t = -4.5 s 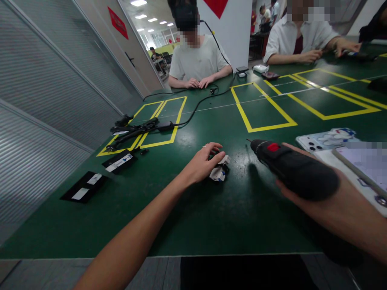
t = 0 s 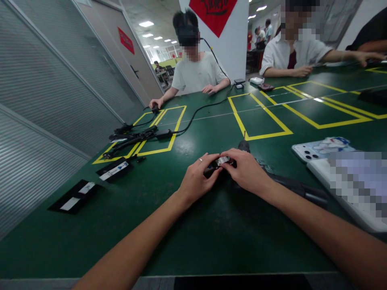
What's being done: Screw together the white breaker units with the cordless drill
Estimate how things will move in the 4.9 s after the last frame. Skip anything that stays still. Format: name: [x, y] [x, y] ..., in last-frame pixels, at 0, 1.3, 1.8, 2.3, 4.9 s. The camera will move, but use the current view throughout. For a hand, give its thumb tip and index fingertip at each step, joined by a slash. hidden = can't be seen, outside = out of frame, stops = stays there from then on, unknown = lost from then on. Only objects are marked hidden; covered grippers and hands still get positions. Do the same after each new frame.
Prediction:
white breaker unit: [222, 162] [215, 165] [215, 166] [215, 166] [107, 183]
black plastic breaker housing: [215, 167] [209, 167] [209, 167] [210, 167] [142, 187]
small black plastic clip: [209, 171] [170, 154] [169, 157] hidden [173, 157]
left hand: [220, 170]/[223, 156] [174, 151]/[174, 148] [171, 154]/[172, 154] [193, 161]/[198, 149] [110, 183]/[99, 181]
right hand: [224, 164]/[219, 159] [223, 165]/[220, 160] [223, 165]/[219, 161] [223, 165]/[219, 160] [205, 189]/[201, 186]

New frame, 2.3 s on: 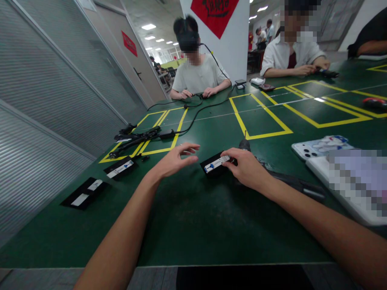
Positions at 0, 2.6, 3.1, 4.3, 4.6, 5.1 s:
white breaker unit: [216, 164] [115, 180] [129, 174] [129, 176] [130, 176] [133, 173]
black plastic breaker housing: [212, 165] [149, 182] stops
left hand: [196, 159]/[200, 148] [118, 180]/[107, 178] [136, 177]/[125, 173] [141, 181]/[126, 167] [143, 182]/[126, 167] [137, 178]/[129, 164]
right hand: [225, 163]/[220, 158] [207, 185]/[203, 183] [208, 186]/[204, 184] [206, 185]/[204, 183] [205, 187]/[202, 185] [182, 193]/[184, 186]

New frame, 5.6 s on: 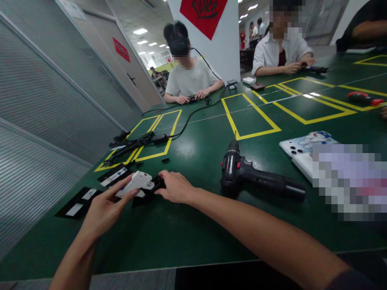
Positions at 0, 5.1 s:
black plastic breaker housing: [151, 188] [138, 189]
left hand: [137, 191]/[131, 177] [134, 177]/[134, 173]
right hand: [155, 193]/[158, 176] [137, 179]/[139, 179]

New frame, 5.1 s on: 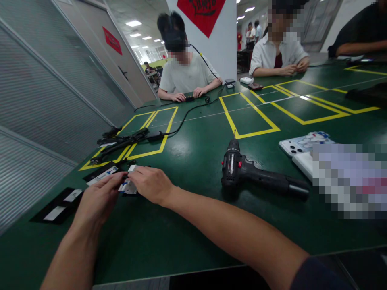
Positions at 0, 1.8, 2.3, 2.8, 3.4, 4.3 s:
black cordless drill: [240, 168] [240, 168] [240, 168] [238, 167] [273, 177] [301, 202]
white breaker unit: [128, 184] [139, 190] [174, 183] [207, 159] [206, 169] [202, 173]
black plastic breaker housing: [131, 189] [147, 189] [182, 184] [204, 163] [205, 171] [198, 166]
left hand: [126, 177]/[126, 173] [146, 183]/[151, 174] [178, 175]/[183, 168] [211, 152]/[210, 152] [209, 167]/[209, 155] [208, 170]/[209, 162]
right hand: [130, 179]/[132, 178] [154, 184]/[154, 176] unknown

